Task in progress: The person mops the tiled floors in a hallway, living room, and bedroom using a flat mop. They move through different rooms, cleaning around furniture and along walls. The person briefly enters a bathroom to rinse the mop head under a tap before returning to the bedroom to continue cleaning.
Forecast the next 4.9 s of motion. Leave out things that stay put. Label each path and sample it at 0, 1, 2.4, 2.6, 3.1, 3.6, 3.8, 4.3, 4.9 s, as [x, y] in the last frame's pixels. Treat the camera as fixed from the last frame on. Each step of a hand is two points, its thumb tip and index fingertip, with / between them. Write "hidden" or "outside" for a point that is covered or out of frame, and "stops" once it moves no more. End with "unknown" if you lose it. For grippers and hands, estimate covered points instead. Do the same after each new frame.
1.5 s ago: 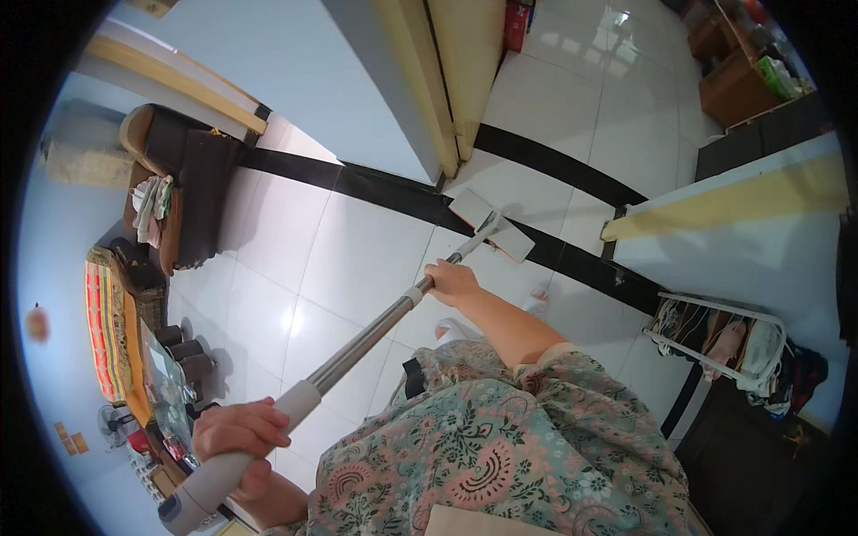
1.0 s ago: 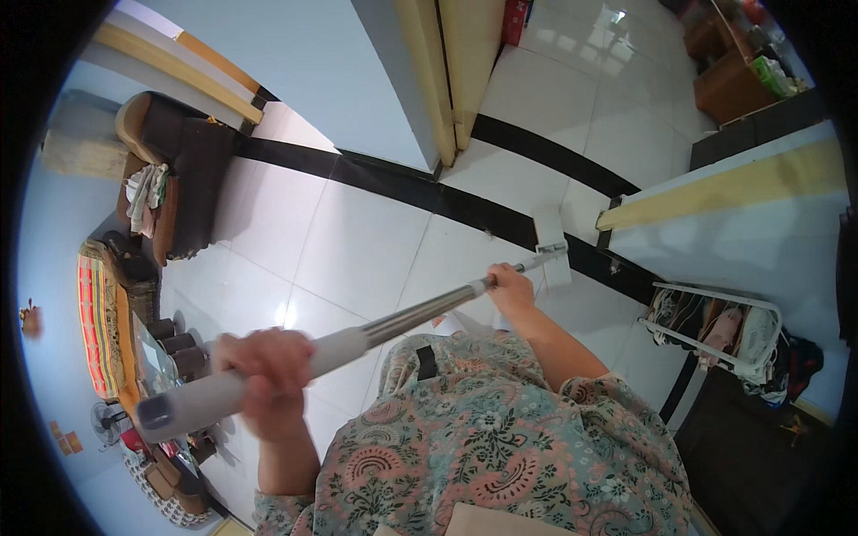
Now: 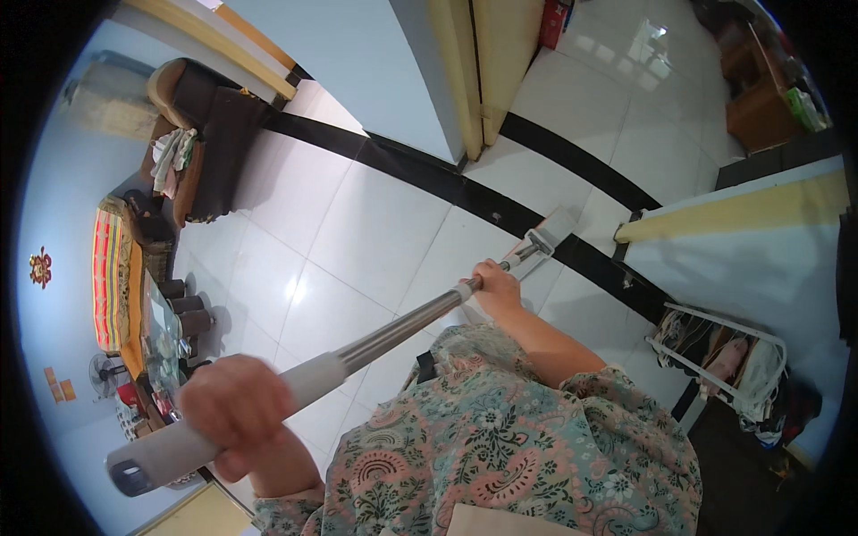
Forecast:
flat mop with metal pole: [453, 296] [536, 299] [444, 325] [417, 457] [358, 533] outside [274, 503] [269, 526] outside
left hand: [255, 467]/[234, 445] [465, 473]/[411, 457] [376, 522]/[399, 523] outside outside [256, 534]/[262, 534] [249, 518]/[256, 522] outside outside
right hand: [466, 280]/[478, 280] [521, 278]/[520, 275] [465, 331]/[471, 332] [449, 387]/[452, 388] [395, 476]/[397, 487] [321, 510]/[325, 517] [302, 502]/[304, 509] [280, 458]/[279, 472] [275, 513]/[270, 520]

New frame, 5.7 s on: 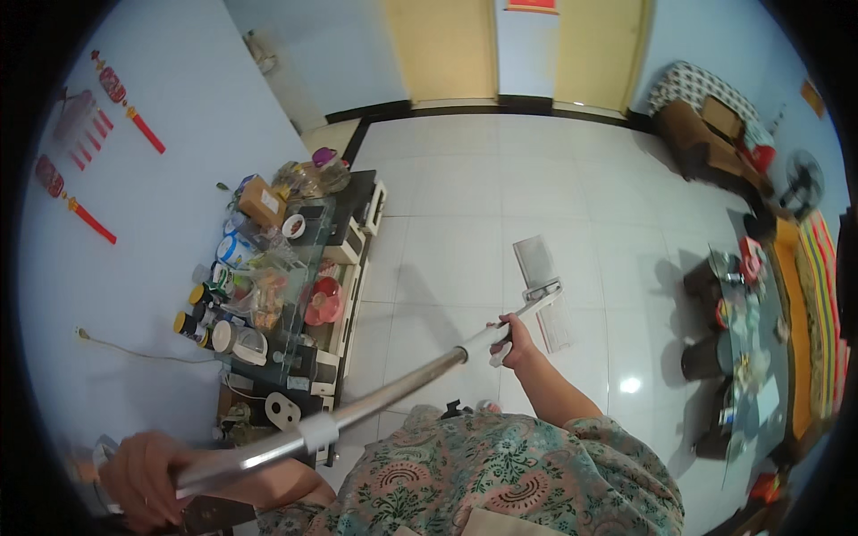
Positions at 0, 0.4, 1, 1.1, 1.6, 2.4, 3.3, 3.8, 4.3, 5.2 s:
flat mop with metal pole: [422, 375] [393, 176] [392, 79] [388, 69] [358, 26] [329, 25] [276, 68] [248, 85] [236, 93] [211, 106]
crumpled white tissue: [500, 354] [444, 222] [436, 114] [433, 103] [419, 92] [357, 58] hidden hidden hidden hidden
left hand: [139, 519]/[147, 504] [228, 182]/[231, 204] [372, 41]/[374, 47] [370, 31]/[372, 38] [344, 24]/[344, 30] [319, 23]/[320, 26] [265, 30]/[265, 32] [251, 60]/[245, 65] [228, 66]/[230, 69] [202, 82]/[203, 85]
right hand: [498, 312]/[487, 322] [438, 188]/[426, 196] [427, 99]/[424, 105] [421, 88]/[417, 95] [416, 83]/[411, 87] [353, 56]/[353, 57] [297, 90]/[293, 91] [267, 98]/[262, 100] [231, 122]/[226, 125] [195, 159]/[195, 161]

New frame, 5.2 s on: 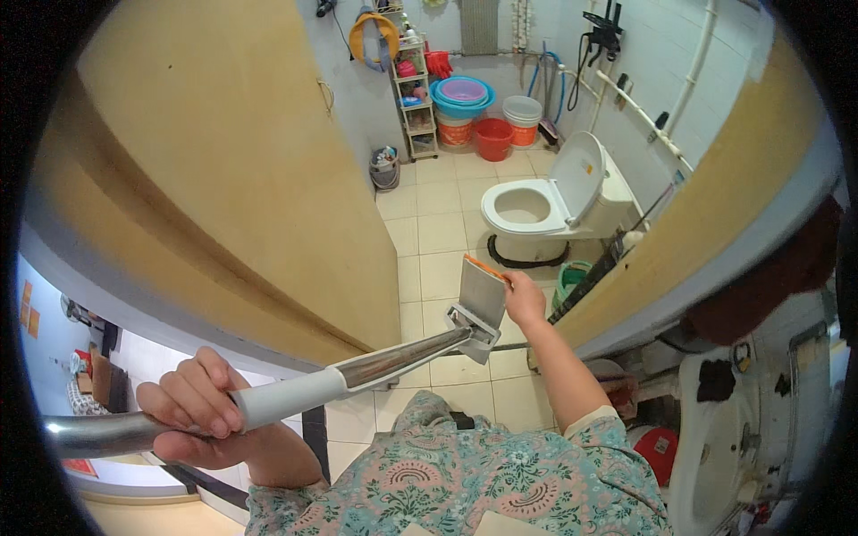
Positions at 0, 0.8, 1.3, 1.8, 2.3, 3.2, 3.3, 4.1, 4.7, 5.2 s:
flat mop with metal pole: [308, 390] [351, 172] [427, 87] [443, 69] [462, 77] [462, 56] [462, 55] [491, 47] [503, 49] [501, 71]
crumpled white tissue: hidden hidden [450, 133] [472, 115] [487, 108] [475, 93] [475, 91] [569, 81] [590, 64] [516, 102]
left hand: [155, 456]/[179, 426] [329, 78]/[325, 76] [423, 43]/[417, 42] [411, 23]/[407, 23] [432, 52]/[430, 50] [436, 20]/[435, 19] [437, 20]/[435, 19] [480, 46]/[481, 45] [490, 48]/[492, 47] [494, 48]/[495, 47]
right hand: [506, 282]/[504, 276] [442, 188]/[447, 187] [447, 118]/[445, 123] [479, 103]/[475, 108] [491, 99]/[488, 102] [478, 89]/[477, 90] [480, 88]/[478, 88] [574, 76]/[578, 79] [590, 57]/[595, 60] [528, 96]/[520, 98]

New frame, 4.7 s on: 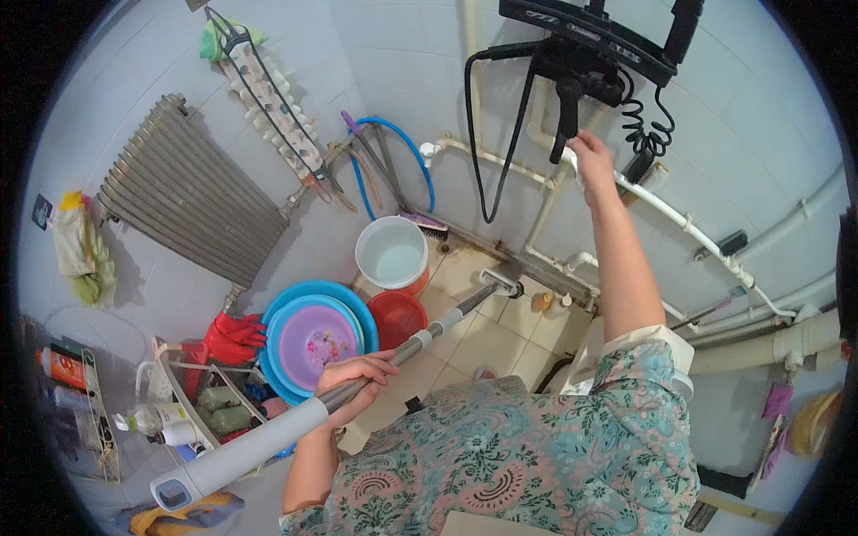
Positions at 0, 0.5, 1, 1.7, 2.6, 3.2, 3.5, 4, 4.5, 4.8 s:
flat mop with metal pole: [406, 350] [416, 356] [412, 324] [417, 316] [436, 308] [406, 341] [400, 331] [374, 320] [421, 322] [401, 320]
crumpled white tissue: [574, 161] [461, 340] [441, 327] [397, 344] [444, 291] [217, 498] [207, 464] [462, 299] [427, 395] [455, 325]
left hand: [377, 386]/[382, 383] [393, 388]/[397, 387] [434, 335]/[415, 295] [389, 334]/[397, 290] [447, 332]/[423, 333] [141, 518]/[148, 500] [138, 494]/[149, 477] [442, 299]/[429, 308] [381, 389]/[358, 399] [435, 324]/[419, 334]
right hand: [570, 143]/[572, 139] [466, 304]/[453, 319] [450, 295]/[426, 300] [462, 284]/[447, 287] [468, 278]/[465, 281] [478, 288]/[478, 292] [466, 283]/[467, 287] [451, 282]/[451, 283] [476, 271]/[476, 275] [454, 278]/[452, 280]

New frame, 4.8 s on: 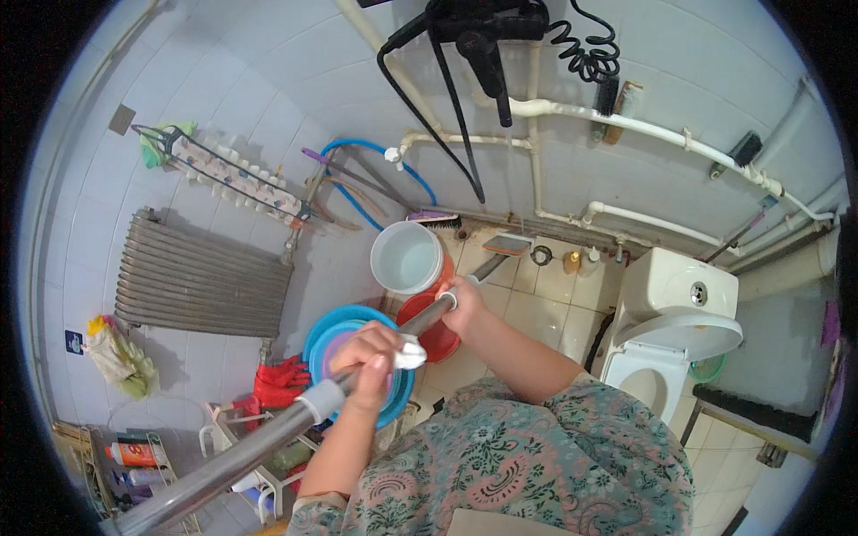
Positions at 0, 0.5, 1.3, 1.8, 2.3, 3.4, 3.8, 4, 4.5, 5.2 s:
flat mop with metal pole: [389, 344] [400, 340] [403, 345] [391, 359] [403, 330] [401, 340] [395, 357] [387, 348] [391, 322] [387, 346]
crumpled white tissue: [409, 354] [423, 350] [462, 316] [332, 441] [462, 296] [459, 315] [253, 500] [284, 448] [421, 328] [398, 379]
left hand: [382, 361]/[377, 370] [399, 342]/[394, 356] [447, 320]/[441, 331] [281, 437]/[288, 441] [450, 302]/[447, 315] [446, 315]/[438, 324] [188, 492]/[201, 489] [222, 441]/[235, 443] [398, 319]/[395, 333] [367, 380]/[359, 387]
right hand: [450, 277]/[448, 280] [478, 280]/[477, 284] [450, 291]/[449, 296] [483, 274]/[484, 277] [453, 278]/[447, 283] [467, 271]/[467, 275] [493, 267]/[494, 270] [480, 270]/[481, 272] [453, 273]/[450, 273] [459, 275]/[460, 277]

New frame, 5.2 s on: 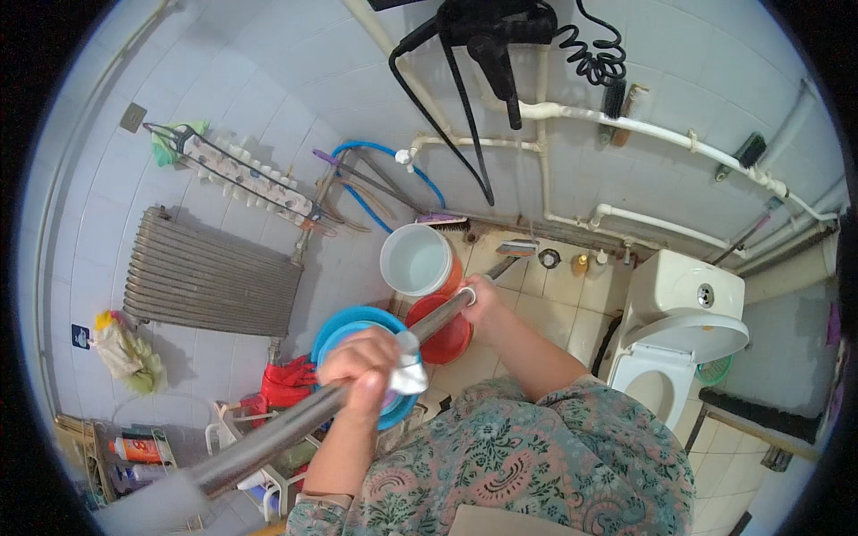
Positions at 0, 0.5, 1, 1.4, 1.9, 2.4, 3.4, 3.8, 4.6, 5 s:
flat mop with metal pole: [395, 347] [392, 359] [395, 351] [406, 335] [406, 352] [386, 356] [400, 336] [389, 343] [414, 307] [411, 279]
crumpled white tissue: [408, 375] [292, 472] [386, 398] [478, 306] [375, 424] [446, 336] [337, 413] [455, 319] [475, 293] [477, 275]
left hand: [377, 377]/[369, 384] [228, 458]/[237, 460] [347, 386]/[346, 388] [458, 312]/[454, 323] [325, 406]/[332, 417] [422, 334]/[418, 346] [273, 388]/[291, 405] [435, 313]/[428, 325] [464, 283]/[460, 296] [466, 261]/[461, 276]
right hand: [465, 277]/[466, 280] [485, 279]/[486, 281] [486, 274]/[488, 276] [464, 284]/[464, 291] [491, 280]/[491, 282] [468, 273]/[467, 277] [489, 266]/[489, 268] [483, 263]/[481, 266] [471, 278]/[454, 289] [519, 176]/[516, 156]

